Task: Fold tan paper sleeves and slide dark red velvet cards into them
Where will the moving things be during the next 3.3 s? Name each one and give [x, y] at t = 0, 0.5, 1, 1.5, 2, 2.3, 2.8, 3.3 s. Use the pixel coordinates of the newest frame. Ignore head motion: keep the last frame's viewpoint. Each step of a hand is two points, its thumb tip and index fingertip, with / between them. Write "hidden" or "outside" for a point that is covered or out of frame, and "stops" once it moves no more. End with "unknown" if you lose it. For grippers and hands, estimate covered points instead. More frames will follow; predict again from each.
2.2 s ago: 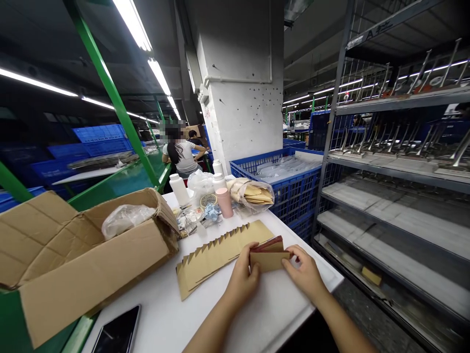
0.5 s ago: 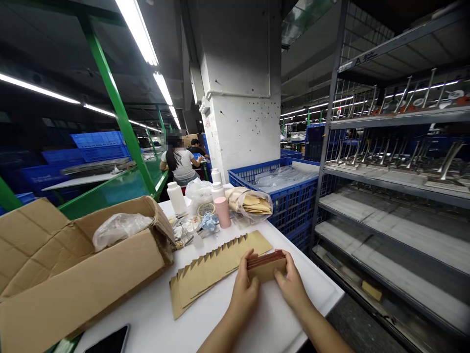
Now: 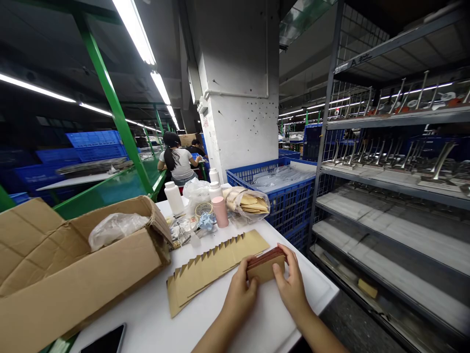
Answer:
stack of tan-backed red velvet cards: [266, 266] [265, 262] [267, 266] [276, 265] [279, 267] [280, 268] [278, 270] [280, 273]
left hand: [254, 280]/[257, 259] [251, 276]/[256, 259] [255, 280]/[260, 261] [258, 283]/[268, 267] [261, 285]/[271, 269] [260, 286]/[272, 270] [264, 284]/[270, 269] [263, 286]/[271, 272]
right hand: [278, 264]/[280, 244] [281, 263]/[279, 252] [286, 261]/[285, 254] [290, 255]/[290, 253] [293, 255]/[292, 255] [294, 256]/[291, 257] [299, 256]/[296, 259] [296, 259]/[293, 264]

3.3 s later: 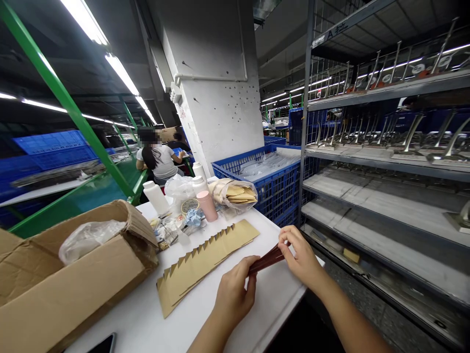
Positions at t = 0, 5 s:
stack of tan-backed red velvet cards: [267, 260] [254, 252]
right hand: [282, 244]/[280, 249] [266, 256]/[263, 237]

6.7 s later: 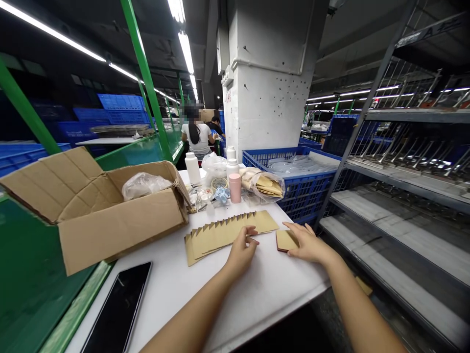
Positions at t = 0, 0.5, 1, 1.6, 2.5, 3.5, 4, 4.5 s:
stack of tan-backed red velvet cards: [287, 240] [300, 240] stops
tan-backed red velvet card pair: hidden [286, 231] [247, 244] [251, 254] [265, 239] [261, 244] [260, 233] [250, 236]
left hand: [254, 242]/[255, 229] [261, 239]/[258, 225] [255, 237]/[249, 235] [257, 242]/[258, 243] [265, 245]/[265, 244] [245, 242]/[257, 235] [245, 235]/[248, 234] [242, 227]/[247, 229]
right hand: [289, 252]/[283, 224] [284, 246]/[281, 219] [263, 241]/[260, 241] [266, 246]/[263, 246] [268, 241]/[268, 244] [270, 235]/[273, 237] [270, 237]/[266, 230] [255, 251]/[252, 231]

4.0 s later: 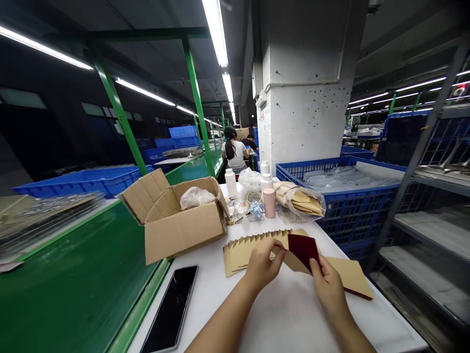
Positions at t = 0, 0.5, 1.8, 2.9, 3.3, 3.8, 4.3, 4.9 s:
tan-backed red velvet card pair: [298, 252] [287, 253] [283, 252] [276, 255] [279, 259] [281, 259] [283, 263] [286, 265]
left hand: [281, 251]/[284, 251] [278, 242]/[283, 245] [288, 251]/[278, 230] [266, 232]/[271, 232] [274, 237]/[278, 237] [277, 240]/[280, 238] [286, 261]/[288, 245] [284, 269]/[297, 256]
right hand: [310, 258]/[305, 249] [293, 271]/[289, 249] [294, 277]/[286, 251] [336, 278]/[331, 272] [340, 276]/[335, 280] [337, 276]/[334, 279] [336, 273]/[334, 279] [313, 265]/[309, 269]

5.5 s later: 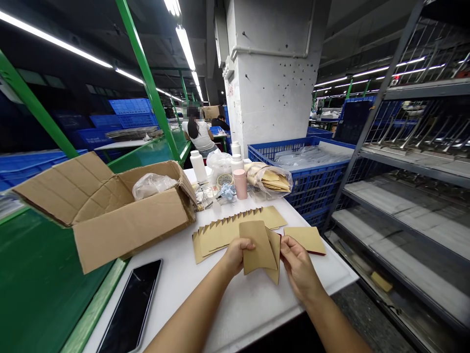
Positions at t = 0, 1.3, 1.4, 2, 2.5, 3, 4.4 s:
tan-backed red velvet card pair: [256, 246] [240, 215] [244, 215] [271, 228] [267, 232] [267, 231] [268, 239]
tan-backed red velvet card pair: [274, 255] [257, 232] [259, 232] [279, 249] [283, 249] [282, 250] hidden
left hand: [255, 248]/[264, 236] [245, 224]/[249, 237] [250, 226]/[253, 238] [271, 242]/[277, 248] [273, 242]/[274, 247] [273, 241]/[266, 257] [274, 248]/[273, 233]
right hand: [281, 242]/[280, 250] [302, 246]/[304, 249] [299, 248]/[300, 251] [295, 240]/[298, 232] [300, 235]/[300, 238] [297, 236]/[297, 238] [282, 248]/[283, 226]

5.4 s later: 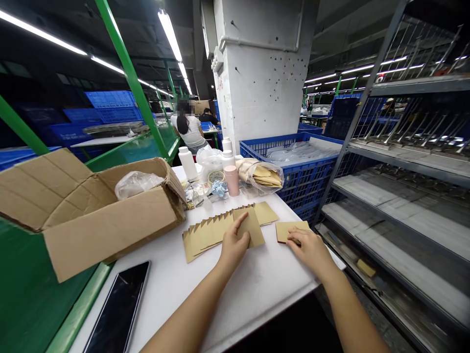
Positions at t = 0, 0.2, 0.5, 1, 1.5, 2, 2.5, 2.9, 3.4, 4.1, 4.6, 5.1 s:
tan-backed red velvet card pair: [250, 227] [251, 229] [251, 229] [260, 240] [244, 237] [258, 226] [264, 230] [269, 268] [267, 240] [272, 242] [264, 245] [253, 230]
tan-backed red velvet card pair: hidden hidden hidden [272, 228] [254, 228] [270, 247] [283, 249] [287, 236] [277, 227] hidden hidden hidden
left hand: [246, 232]/[247, 214] [248, 233]/[248, 214] [248, 234]/[248, 215] [267, 239]/[269, 234] [246, 225]/[251, 230] [266, 238]/[271, 235] [268, 241]/[274, 238] [273, 254]/[273, 256] [271, 247]/[278, 247] [267, 251]/[256, 217] [268, 248]/[264, 238] [253, 229]/[247, 218]
right hand: [289, 240]/[286, 241] [289, 239]/[285, 240] [289, 239]/[285, 239] [281, 236]/[279, 241] [301, 232]/[302, 236] [282, 241]/[282, 231] [301, 226]/[300, 228] [316, 219]/[317, 216] [276, 235]/[275, 224] [276, 238]/[282, 224] [266, 248]/[268, 233] [287, 235]/[283, 226]

